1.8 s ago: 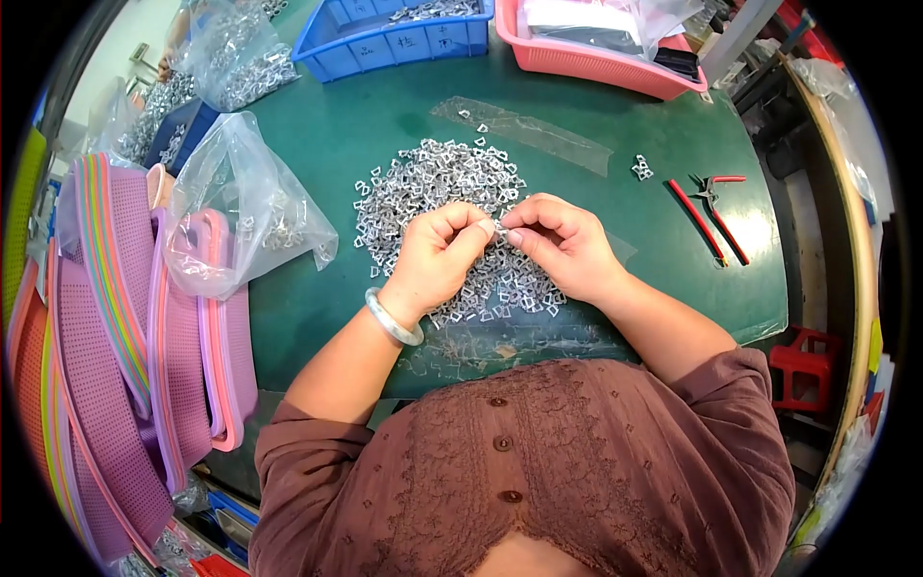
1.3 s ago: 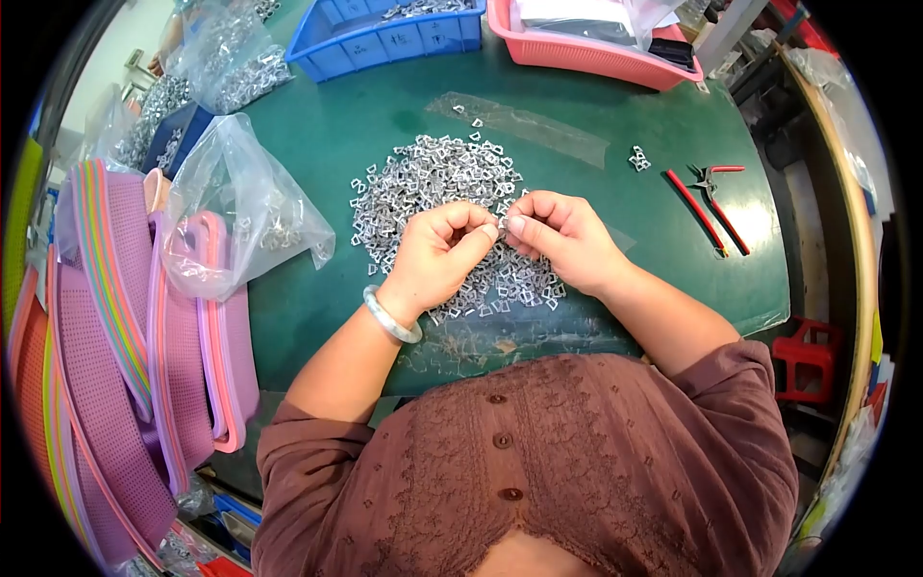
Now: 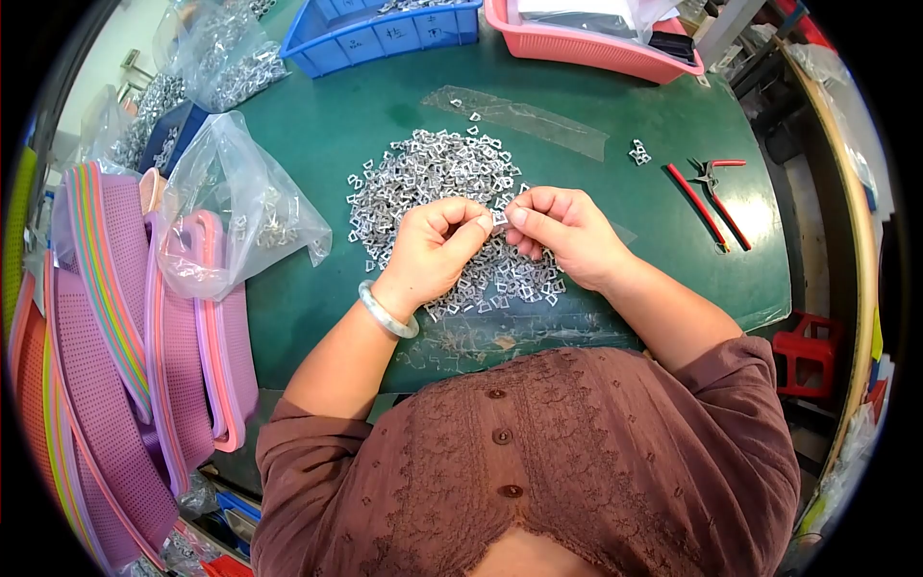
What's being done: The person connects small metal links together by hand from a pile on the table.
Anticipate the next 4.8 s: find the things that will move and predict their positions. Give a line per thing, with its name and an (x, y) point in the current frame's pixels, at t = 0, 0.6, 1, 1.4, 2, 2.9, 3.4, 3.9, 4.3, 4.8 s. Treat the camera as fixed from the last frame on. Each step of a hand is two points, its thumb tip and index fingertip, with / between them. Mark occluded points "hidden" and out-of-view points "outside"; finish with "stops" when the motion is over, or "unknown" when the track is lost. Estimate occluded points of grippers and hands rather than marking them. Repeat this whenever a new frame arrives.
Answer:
left hand: (487, 221)/(492, 229) (487, 224)/(488, 231) (488, 223)/(491, 230) (491, 220)/(496, 231) (482, 215)/(488, 215) (495, 227)/(502, 230) (480, 213)/(488, 221) (482, 216)/(492, 225) (484, 216)/(490, 223) (475, 208)/(483, 207)

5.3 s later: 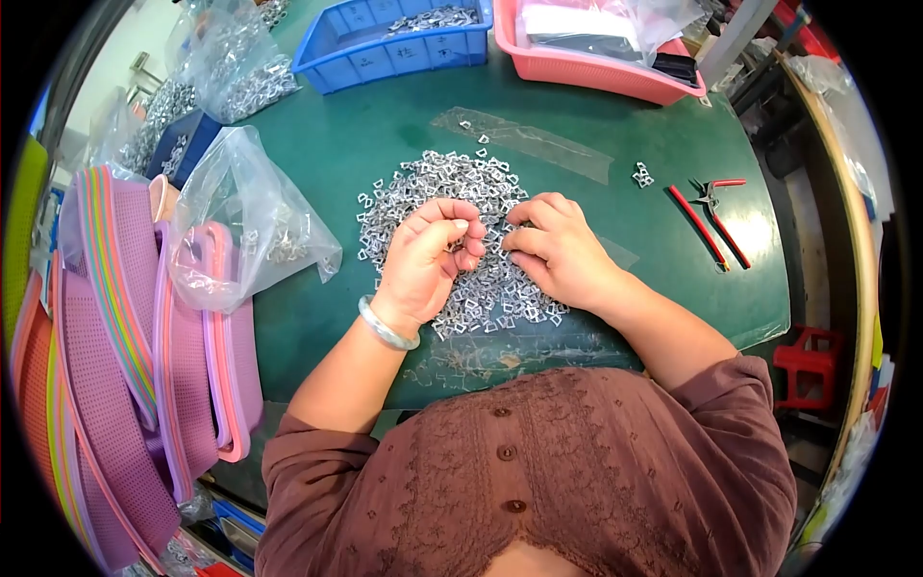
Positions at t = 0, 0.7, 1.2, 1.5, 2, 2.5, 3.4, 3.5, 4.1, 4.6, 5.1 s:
clear plastic bag: (663, 22) (663, 22) (663, 22) (663, 22) (663, 22) (663, 22) (663, 22) (663, 22) (663, 22) outside (666, 29)
left hand: (460, 225)/(470, 213) (483, 234)/(489, 230) (492, 240)/(499, 239) (493, 240)/(503, 248) (493, 237)/(499, 245) (494, 237)/(501, 241) (486, 240)/(502, 236) (471, 236)/(487, 235) (233, 203)/(236, 207) (260, 226)/(249, 207) (325, 230)/(311, 204)
right hand: (521, 257)/(511, 246) (520, 257)/(516, 248) (523, 248)/(525, 241) (525, 249)/(526, 241) (526, 246)/(524, 235) (523, 239)/(519, 238) (529, 259)/(523, 242) (534, 258)/(529, 246) outside (659, 30)/(657, 33) (635, 45)/(628, 37)

